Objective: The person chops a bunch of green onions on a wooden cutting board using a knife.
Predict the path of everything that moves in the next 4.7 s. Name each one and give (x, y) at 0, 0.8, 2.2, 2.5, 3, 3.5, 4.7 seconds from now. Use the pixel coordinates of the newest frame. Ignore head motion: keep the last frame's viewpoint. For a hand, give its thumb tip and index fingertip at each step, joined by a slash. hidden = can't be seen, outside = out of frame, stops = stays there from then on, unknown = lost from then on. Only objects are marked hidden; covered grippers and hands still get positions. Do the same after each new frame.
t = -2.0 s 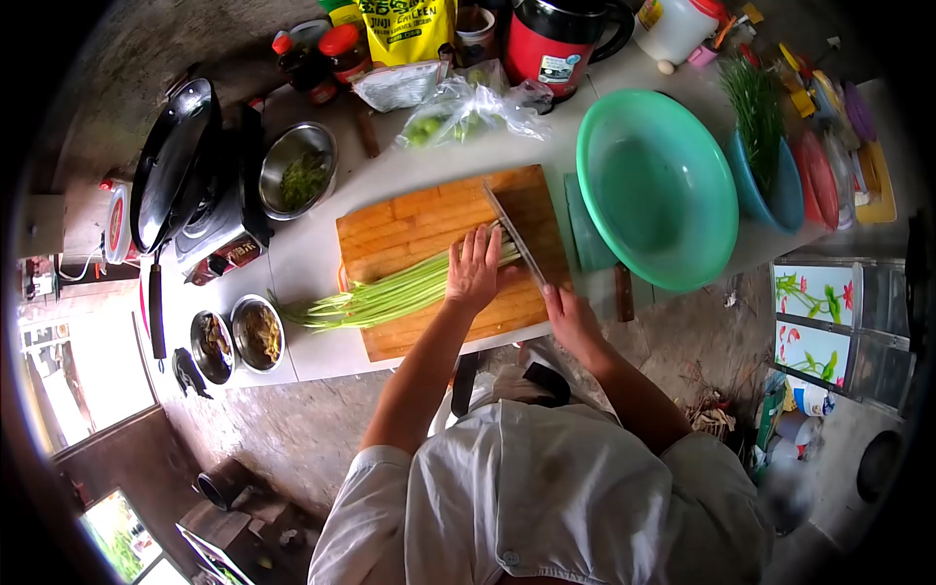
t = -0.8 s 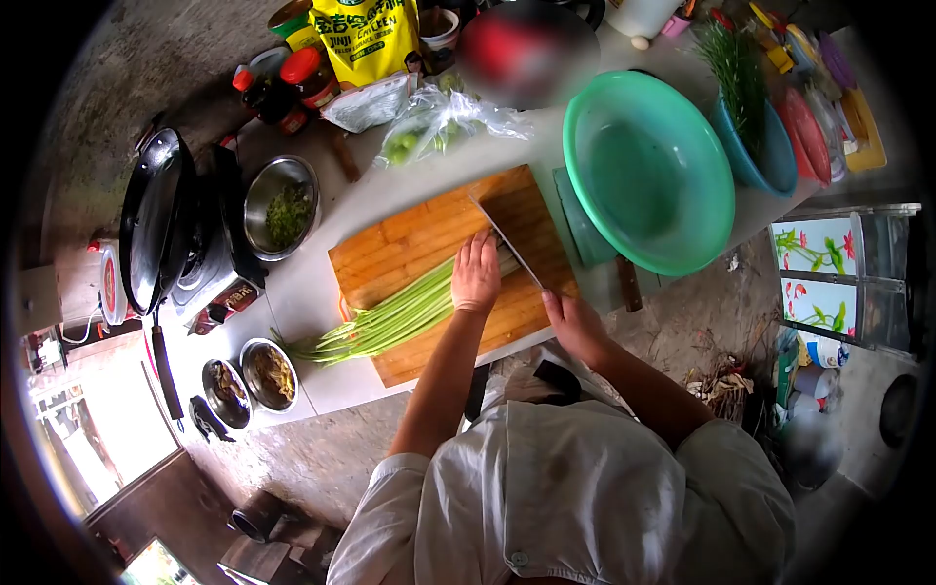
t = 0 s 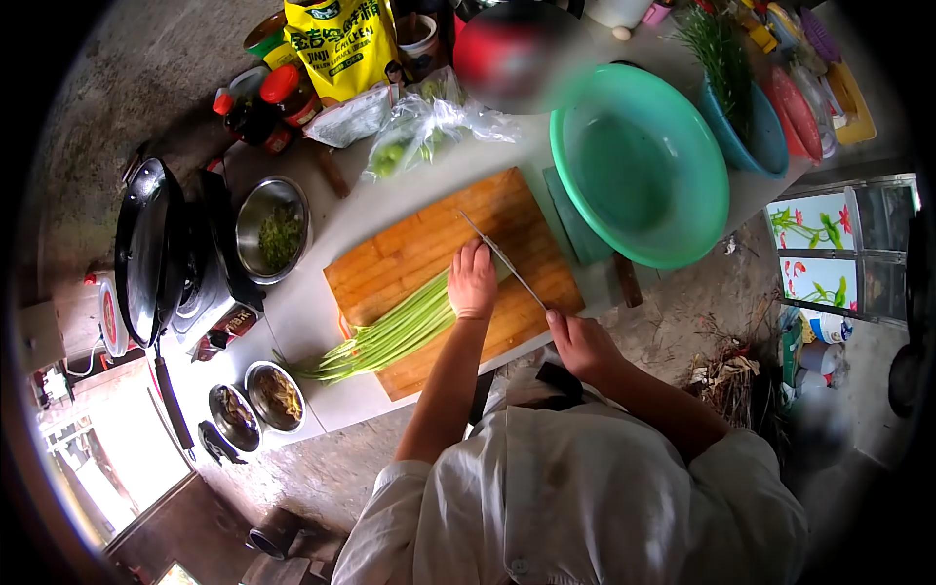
steel kitchen cleaver: (505, 260) (493, 254) (498, 261) (491, 252) (495, 262) (480, 251) (481, 252)
right hand: (552, 315)/(549, 320) (536, 303)/(542, 312) (544, 311)/(550, 330) (528, 296)/(537, 314) (539, 305)/(553, 338) (514, 298)/(534, 327) (516, 297)/(534, 329)

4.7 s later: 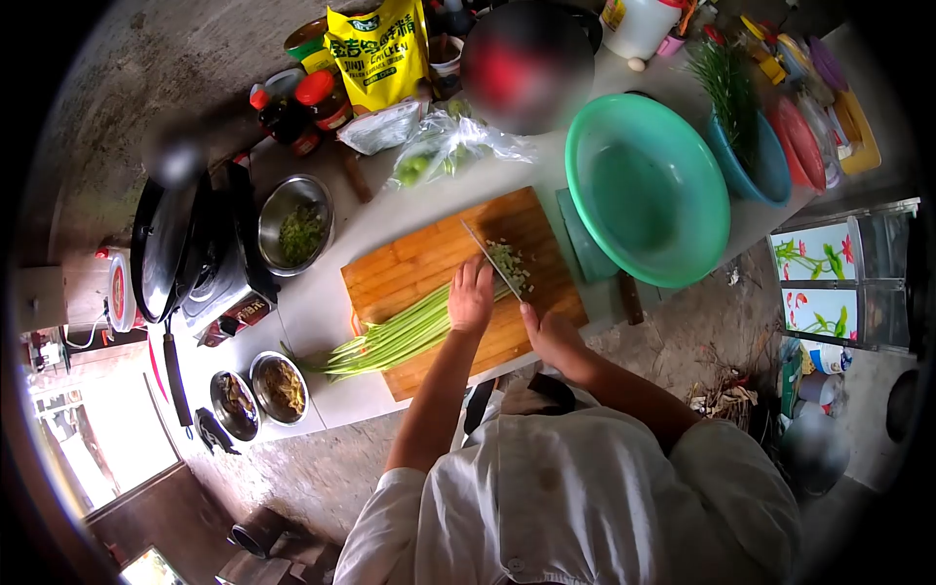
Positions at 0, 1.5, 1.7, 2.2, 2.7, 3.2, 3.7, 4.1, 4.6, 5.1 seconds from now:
steel kitchen cleaver: (494, 262) (486, 259) (490, 262) (484, 258) (485, 266) (486, 277) (487, 264) (483, 273) (473, 266) (472, 267)
right hand: (524, 305)/(539, 338) (514, 300)/(529, 332) (525, 301)/(533, 332) (512, 299)/(531, 333) (512, 306)/(530, 339) (520, 315)/(534, 351) (518, 296)/(525, 323) (517, 312)/(531, 343) (503, 307)/(521, 336) (500, 309)/(517, 339)

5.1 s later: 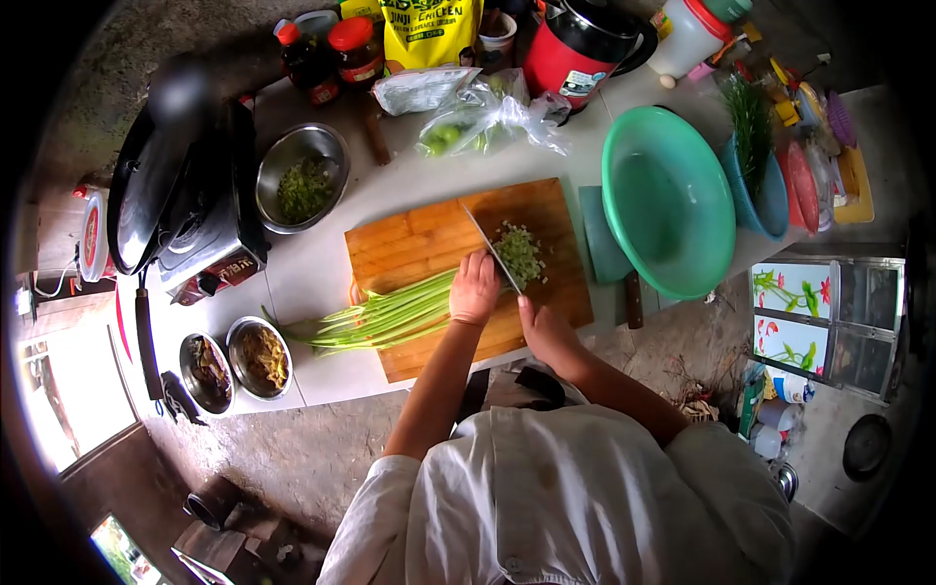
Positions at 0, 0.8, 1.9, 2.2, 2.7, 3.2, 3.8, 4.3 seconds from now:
steel kitchen cleaver: (494, 250) (493, 249) (492, 258) (484, 253) (485, 261) (487, 270) (481, 260) (473, 267)
left hand: (490, 273)/(490, 258) (491, 272)/(489, 258) (482, 278)/(483, 265) (483, 280)/(484, 266) (482, 279)/(479, 267) (481, 280)/(478, 266) (476, 286)/(476, 275) (473, 287)/(472, 274)
right hand: (521, 298)/(529, 330) (518, 293)/(531, 326) (528, 305)/(530, 328) (512, 301)/(524, 329) (510, 306)/(528, 336) (518, 313)/(527, 343) (510, 304)/(514, 324) (501, 313)/(512, 334)

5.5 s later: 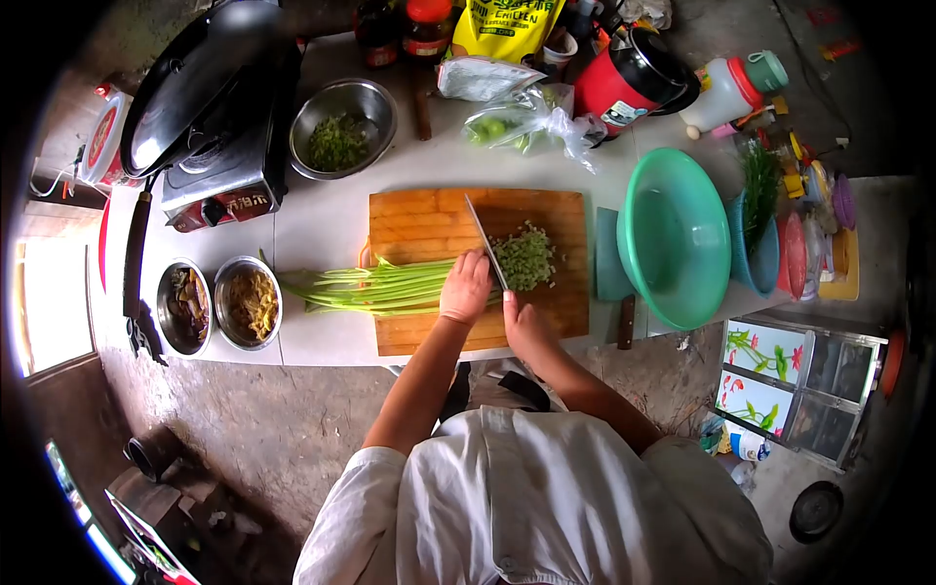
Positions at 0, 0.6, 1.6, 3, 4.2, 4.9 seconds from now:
bunch of green onions: (393, 287) (394, 287) (406, 301) (399, 298) stops
left hand: (483, 274)/(486, 261) (483, 275)/(485, 260) (497, 288)/(489, 254) (494, 279)/(494, 262) stops
right hand: (508, 296)/(515, 328) (506, 290)/(514, 327) (537, 285)/(541, 318) (523, 292)/(529, 324) (522, 300)/(530, 333) (512, 291)/(525, 325)

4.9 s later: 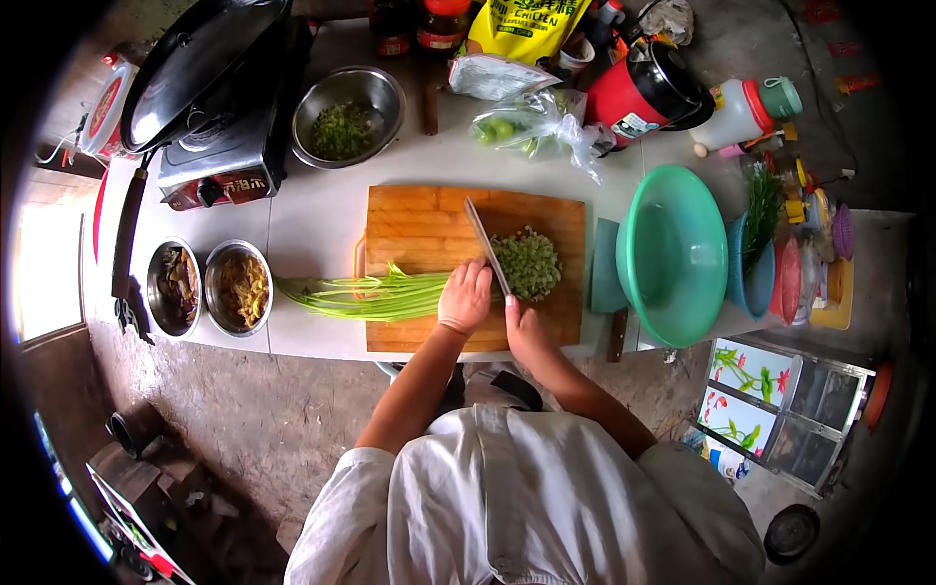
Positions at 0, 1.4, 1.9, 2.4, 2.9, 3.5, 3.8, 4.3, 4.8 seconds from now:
steel kitchen cleaver: (488, 249) (488, 252) (486, 249) (487, 260) (485, 250) (485, 255) (480, 258) (478, 259) (477, 265)

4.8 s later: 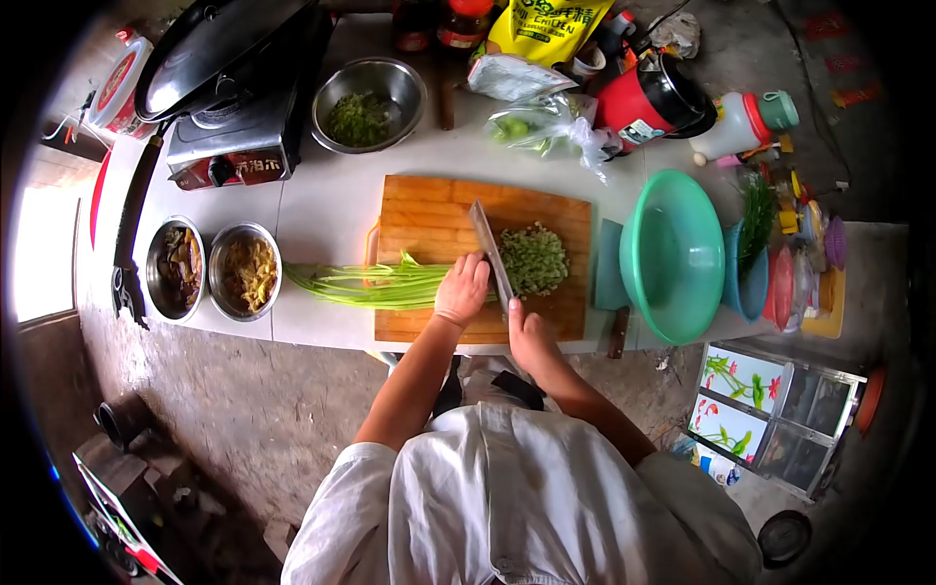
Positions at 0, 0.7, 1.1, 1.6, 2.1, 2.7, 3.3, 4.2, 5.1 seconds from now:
right hand: (511, 298)/(515, 332) (500, 293)/(507, 328) (506, 292)/(510, 326) (541, 292)/(547, 321) (532, 299)/(533, 317) (534, 294)/(534, 315) (530, 305)/(536, 332) (518, 295)/(526, 326) (521, 293)/(526, 324)

